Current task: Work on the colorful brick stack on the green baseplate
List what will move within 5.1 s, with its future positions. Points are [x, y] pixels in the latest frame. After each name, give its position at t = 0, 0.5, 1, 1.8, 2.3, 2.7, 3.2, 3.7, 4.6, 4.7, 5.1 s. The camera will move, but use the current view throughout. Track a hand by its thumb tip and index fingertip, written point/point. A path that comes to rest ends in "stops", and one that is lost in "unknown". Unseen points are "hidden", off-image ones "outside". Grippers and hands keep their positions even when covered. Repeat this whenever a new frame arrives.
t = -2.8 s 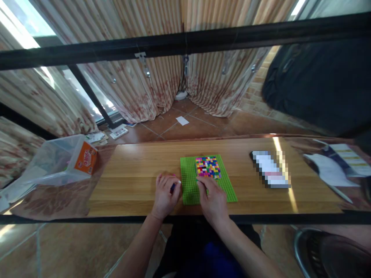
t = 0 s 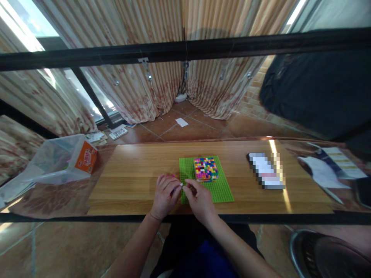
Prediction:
small white brick: [181, 185] [185, 187] [214, 183] [210, 177] [215, 175] [212, 175] [210, 173] [210, 173] hidden hidden hidden
left hand: [181, 187]/[181, 187] [184, 191]/[183, 188] [180, 187]/[180, 184] [179, 187]/[179, 184] [178, 186]/[180, 184] [179, 186]/[180, 184] [179, 186]/[180, 184] [173, 182]/[175, 180] [159, 177]/[166, 177] [161, 178]/[167, 176] [175, 184]/[176, 176]
right hand: [185, 188]/[183, 182] [187, 187]/[184, 187] [215, 184]/[213, 183] [213, 177]/[210, 177] [215, 177]/[213, 175] [213, 175]/[213, 174] [209, 172]/[213, 170] [210, 172]/[212, 171] [174, 192]/[173, 187] [174, 192]/[173, 188] [178, 190]/[176, 183]

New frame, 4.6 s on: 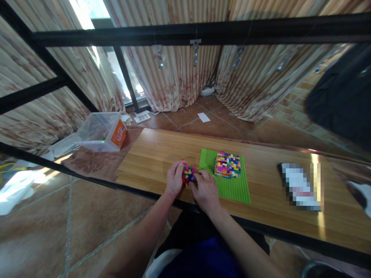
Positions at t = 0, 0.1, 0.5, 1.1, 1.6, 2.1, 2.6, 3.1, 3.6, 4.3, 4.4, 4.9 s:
small pale brick: hidden hidden hidden [201, 175] [216, 180] [238, 180] [240, 175] [235, 171] [239, 173] [236, 174] [235, 174] hidden
left hand: [181, 163]/[187, 165] [183, 165]/[188, 165] [196, 174]/[198, 167] [198, 176]/[199, 175] [196, 174]/[197, 172] [195, 173]/[196, 171] [195, 172]/[196, 170] [195, 172]/[196, 170] [195, 172]/[196, 170] [196, 173]/[196, 170] [195, 172]/[195, 169] [189, 177]/[189, 173]
right hand: [192, 181]/[191, 176] [192, 181]/[191, 177] [197, 181]/[195, 173] [201, 178]/[199, 170] [219, 181]/[214, 179] [243, 183]/[237, 180] [243, 177]/[238, 175] [236, 173]/[232, 171] [241, 176]/[237, 174] [240, 180]/[233, 173] [240, 181]/[233, 172] [226, 183]/[221, 177]

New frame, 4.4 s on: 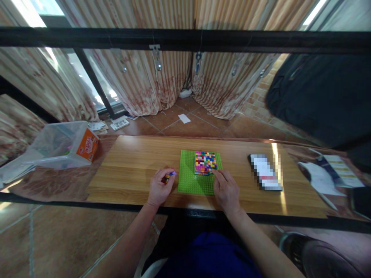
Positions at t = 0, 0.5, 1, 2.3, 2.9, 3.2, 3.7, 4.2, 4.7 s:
green baseplate with colorful brick stack: [203, 171] [203, 171] [203, 171] [203, 171] [203, 171] [203, 171] [203, 171] [204, 175] [213, 180]
small blue brick: [171, 174] [168, 180] [187, 188] [163, 174] stops
small lavender brick: [174, 173] [171, 179] [190, 188] [215, 169] [216, 164] [215, 164] hidden hidden hidden
left hand: [175, 176]/[175, 172] [168, 182]/[168, 178] [189, 192]/[191, 188] [165, 178]/[164, 174] [166, 177]/[165, 172] [166, 178]/[165, 172] [165, 178]/[164, 174] stops
right hand: [217, 177]/[210, 170] [204, 182]/[199, 176] [193, 189]/[188, 189] [216, 170]/[214, 171] [217, 164]/[216, 164] [215, 166]/[214, 164] [219, 161]/[218, 156] [203, 177]/[205, 158] [215, 184]/[230, 170]

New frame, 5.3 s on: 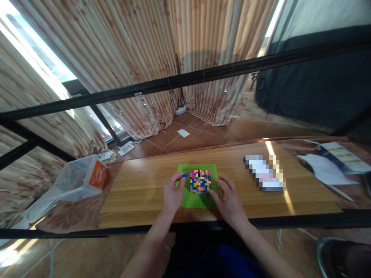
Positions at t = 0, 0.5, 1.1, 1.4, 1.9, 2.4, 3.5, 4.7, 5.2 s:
small blue brick: [185, 175] [193, 168] [194, 169] [194, 169] [194, 170] [194, 170] [194, 170] hidden hidden
left hand: [183, 177]/[185, 174] [191, 171]/[194, 170] [191, 172]/[195, 171] [192, 171]/[195, 172] [191, 172]/[194, 173] [192, 172]/[195, 171] [193, 172]/[197, 172] [196, 168]/[198, 176] [167, 184]/[170, 178]
right hand: [211, 189]/[213, 179] [223, 181]/[223, 179] [225, 181]/[223, 181] [225, 181]/[223, 181] [226, 182]/[223, 181] stops

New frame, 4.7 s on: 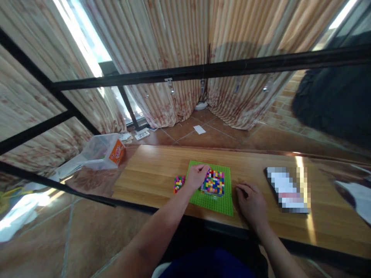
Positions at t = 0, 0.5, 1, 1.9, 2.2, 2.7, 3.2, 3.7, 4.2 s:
left hand: [209, 166]/[210, 175] [176, 175]/[181, 170] [177, 180]/[180, 181] [204, 172]/[208, 174] [206, 171]/[209, 171] [204, 172]/[207, 169] [208, 168]/[210, 165] [209, 168]/[212, 168] [209, 168]/[213, 169]

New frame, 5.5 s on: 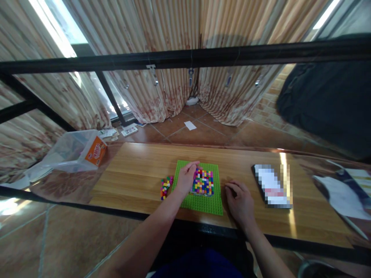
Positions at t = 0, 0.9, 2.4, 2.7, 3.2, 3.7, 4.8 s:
left hand: [196, 164]/[200, 163] [162, 206]/[160, 198] [200, 170]/[203, 171] [201, 169]/[203, 171] [199, 170]/[203, 171] [199, 170]/[204, 168] [200, 166]/[203, 166]

